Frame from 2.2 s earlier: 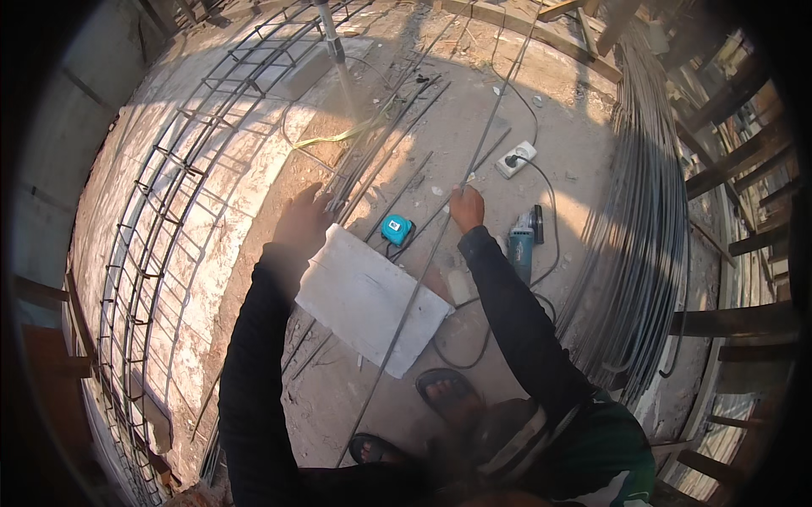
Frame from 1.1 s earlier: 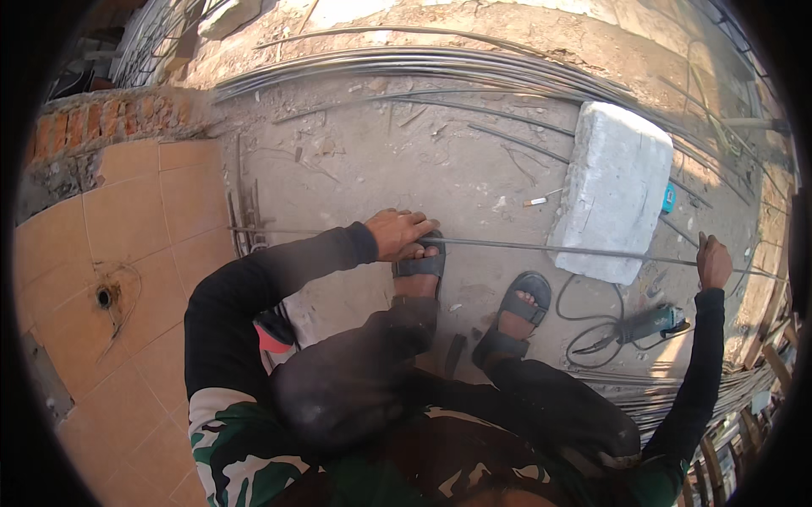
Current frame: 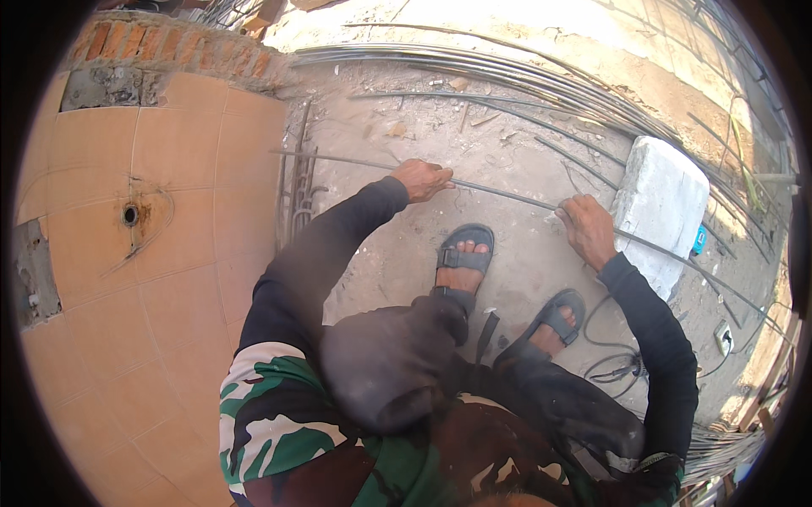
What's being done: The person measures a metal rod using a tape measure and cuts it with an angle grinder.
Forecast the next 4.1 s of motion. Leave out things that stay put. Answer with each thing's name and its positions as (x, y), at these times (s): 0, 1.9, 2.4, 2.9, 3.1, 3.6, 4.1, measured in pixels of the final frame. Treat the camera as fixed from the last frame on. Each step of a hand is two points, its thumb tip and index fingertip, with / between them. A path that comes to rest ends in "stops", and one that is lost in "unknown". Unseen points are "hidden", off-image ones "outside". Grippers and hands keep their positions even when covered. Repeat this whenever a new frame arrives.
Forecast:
long steel rod: (577, 215) (585, 231) stops
shorter steel rod: (514, 101) (514, 101) (522, 111) (484, 97) (486, 113) (455, 128) (480, 172)
left hand: (452, 188)/(439, 180) (536, 33)/(539, 9) (502, 110)/(506, 103) (440, 101)/(449, 92) (409, 113)/(405, 112) (359, 139)/(349, 139) (412, 159)/(403, 155)

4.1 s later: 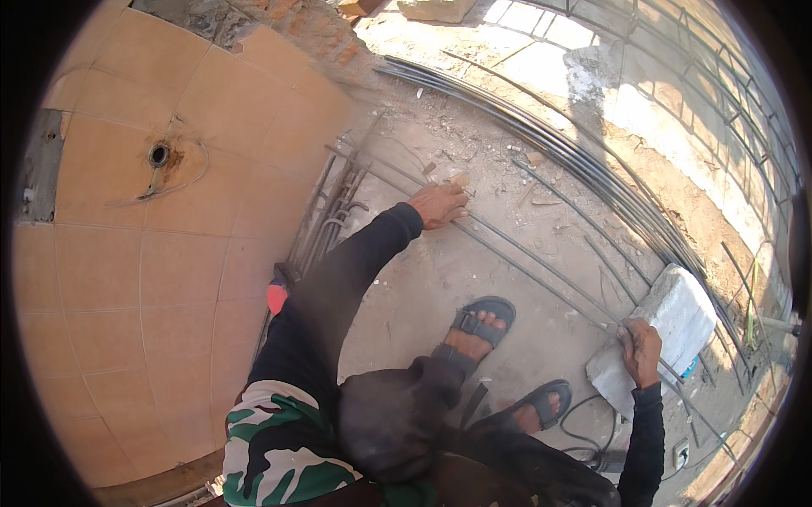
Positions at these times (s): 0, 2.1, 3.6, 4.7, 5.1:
long steel rod: (577, 308) (568, 335) (601, 364) (610, 366) (611, 364)
shorter steel rod: (527, 252) (492, 280) (535, 311) (532, 308) (529, 305)
thick bundle of steel rods: (571, 152) (571, 152) (601, 199) (613, 192) (611, 202)
left hand: (465, 213)/(457, 205) (430, 240)/(419, 234) (622, 221)/(640, 203) (633, 207)/(642, 193) (630, 218)/(633, 204)
right hand: (624, 328)/(626, 324) (575, 347)/(587, 342) (564, 334)/(579, 329) stops

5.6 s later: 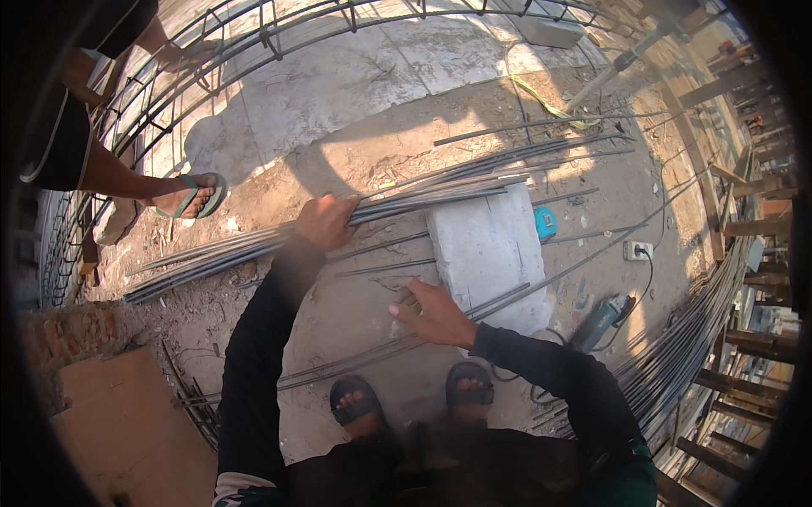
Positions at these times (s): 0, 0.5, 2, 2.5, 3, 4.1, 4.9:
thick bundle of steel rods: (340, 215) (326, 222) hidden (284, 11) stops
thin bundle of steel rods: hidden hidden (474, 175) (474, 175) (474, 175) (418, 189) (469, 169)
left hand: (356, 224)/(352, 210) (352, 222)/(352, 180) unknown
right hand: (393, 312)/(399, 291) (402, 184)/(384, 195) unknown

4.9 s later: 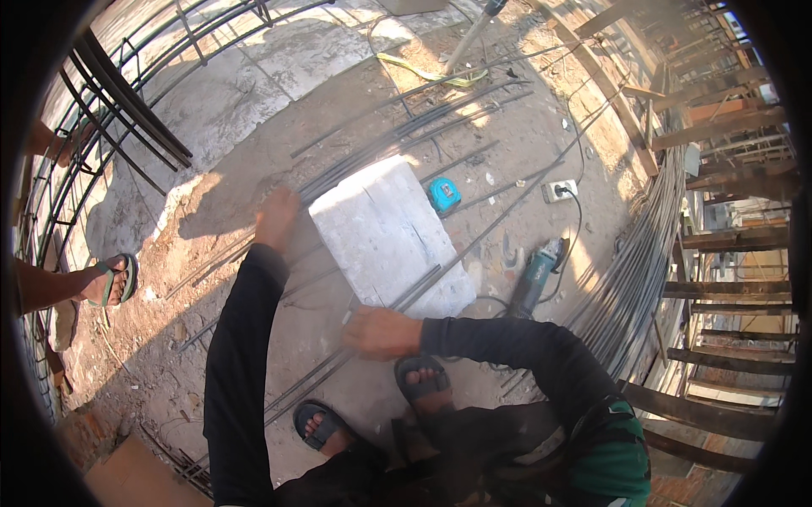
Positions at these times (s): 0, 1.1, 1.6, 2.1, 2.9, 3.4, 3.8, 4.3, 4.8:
thin bundle of steel rods: (349, 162) (314, 191) (353, 163) (351, 165) (394, 140) (388, 135) (327, 140) (266, 220) (276, 257)
left hand: (294, 205)/(293, 200) (244, 214)/(243, 205) (265, 251)/(261, 234) (280, 219)/(281, 201) (388, 157)/(385, 145) (387, 145)/(381, 133) (343, 151)/(329, 140) (255, 253)/(236, 246) (236, 325)/(213, 318)
right hand: (364, 354)/(358, 341) (369, 353)/(349, 340) (365, 348)/(355, 338) (360, 348)/(355, 339) (350, 361)/(344, 348) (348, 362)/(342, 348) (353, 361)/(346, 345) (358, 191)/(346, 199) (325, 185)/(329, 210)

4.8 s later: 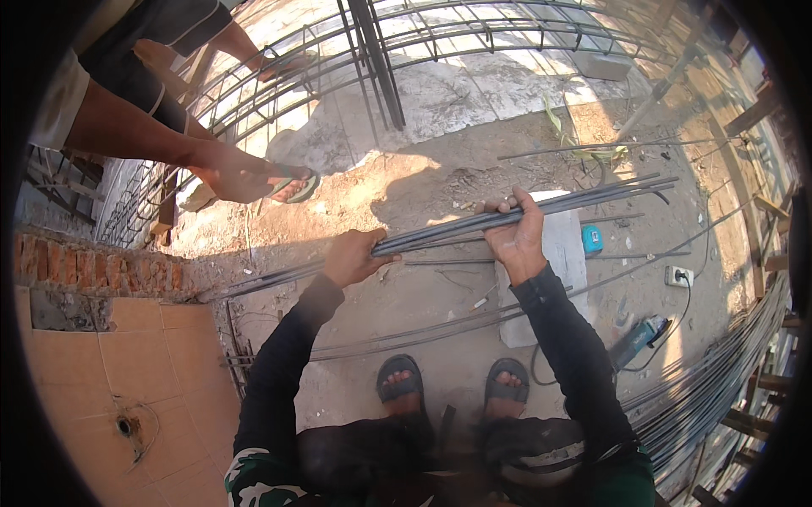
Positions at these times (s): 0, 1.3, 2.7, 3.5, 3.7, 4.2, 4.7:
thin bundle of steel rods: (444, 232) (254, 90) (355, 77) stops
small bunch of steel rods: (463, 253) (463, 253) (474, 251) (468, 195) (453, 200) (446, 159) (481, 204)
white concrete block: (546, 269) (546, 269) (543, 269) (546, 273) (545, 274) (543, 275) (538, 285)
left hand: (398, 259)/(379, 247) (305, 108)/(254, 98) (449, 265)/(443, 251) (405, 195)/(415, 182) (387, 202)/(392, 194) (363, 175)/(357, 172) (374, 240)/(351, 244)

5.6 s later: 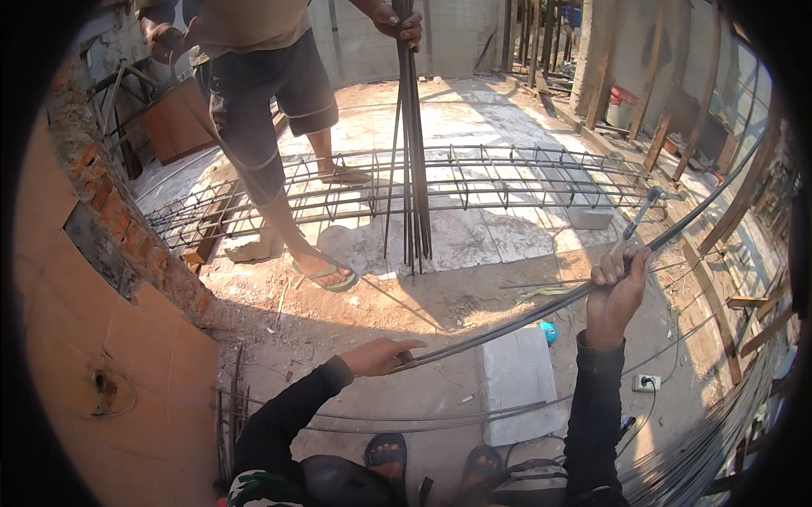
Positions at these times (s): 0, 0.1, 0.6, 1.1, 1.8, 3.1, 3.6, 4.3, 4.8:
small bunch of steel rods: (571, 298) (598, 262) (574, 55) (493, 86) (472, 40) hidden hidden hidden hidden
left hand: (406, 363)/(423, 345) (407, 351)/(424, 332) (483, 326)/(495, 306) (501, 419)/(505, 399) (494, 401)/(502, 383) (496, 414)/(502, 393) (490, 411)/(498, 389) (488, 425)/(496, 404) (500, 454)/(510, 432)
right hand: (651, 251)/(631, 257) (667, 204)/(647, 214) (577, 9)/(560, 25) outside (466, 16)/(459, 24) (465, 355)/(466, 345) (474, 365)/(473, 347) (473, 377)/(469, 360) (476, 391)/(475, 373)

